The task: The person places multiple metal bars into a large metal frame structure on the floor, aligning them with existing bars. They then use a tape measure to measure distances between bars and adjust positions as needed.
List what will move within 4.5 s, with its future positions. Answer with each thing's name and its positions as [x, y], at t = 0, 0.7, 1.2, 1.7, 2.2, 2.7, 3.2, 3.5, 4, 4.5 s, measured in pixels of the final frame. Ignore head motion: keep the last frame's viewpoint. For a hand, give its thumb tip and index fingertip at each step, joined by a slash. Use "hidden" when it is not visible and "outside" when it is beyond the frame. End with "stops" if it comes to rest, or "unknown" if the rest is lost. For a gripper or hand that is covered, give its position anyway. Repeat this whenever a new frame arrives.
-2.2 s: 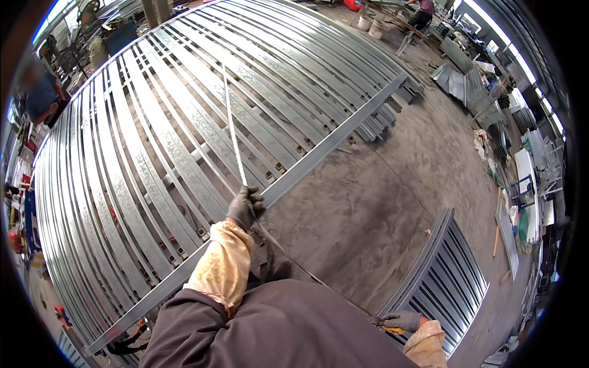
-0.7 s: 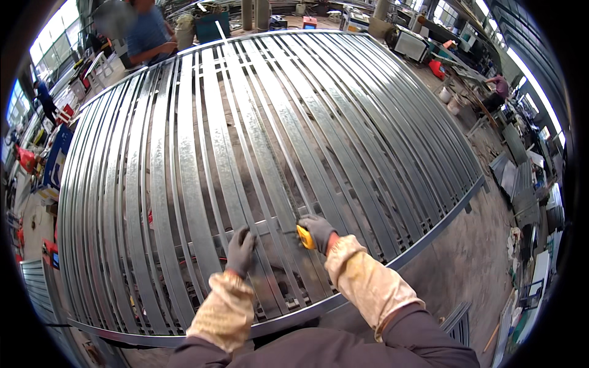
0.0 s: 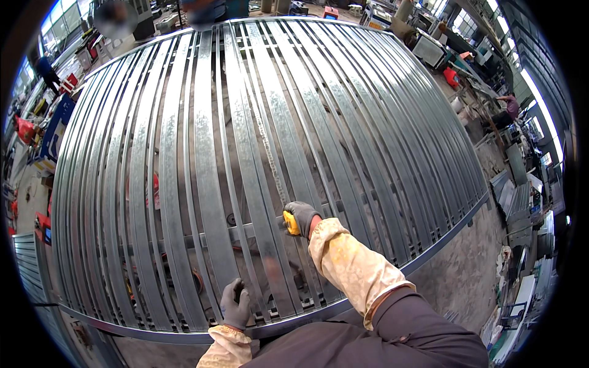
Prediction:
yellow tape measure: [291, 223] [288, 233] [308, 325] [309, 350] stops
left hand: [245, 292]/[240, 281] [246, 298]/[240, 286] [257, 310]/[254, 300] [261, 313]/[259, 302] [283, 324]/[296, 312] stops
right hand: [286, 226]/[283, 213] [280, 235]/[280, 230] [303, 311]/[298, 309] [306, 337]/[301, 337] [302, 338]/[295, 340] stops

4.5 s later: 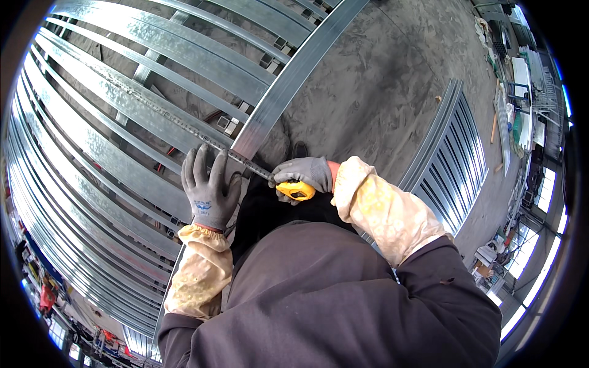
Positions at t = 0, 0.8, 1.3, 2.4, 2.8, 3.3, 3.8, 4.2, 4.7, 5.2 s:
yellow tape measure: [295, 190] [249, 109] [235, 89] [342, 59] [286, 66] [274, 54] hidden hidden hidden [276, 70]
small rectangular metal plate: hidden hidden hidden hidden hidden [265, 120] [265, 120] [261, 112] [279, 141] [298, 204]
right hand: [274, 178]/[271, 186] [231, 103]/[223, 91] [214, 68]/[213, 73] [330, 73]/[323, 38] [273, 73]/[272, 46] [269, 64]/[255, 41] [287, 32]/[270, 20] [281, 30]/[263, 19] [283, 27]/[269, 10] [265, 75]/[253, 65]

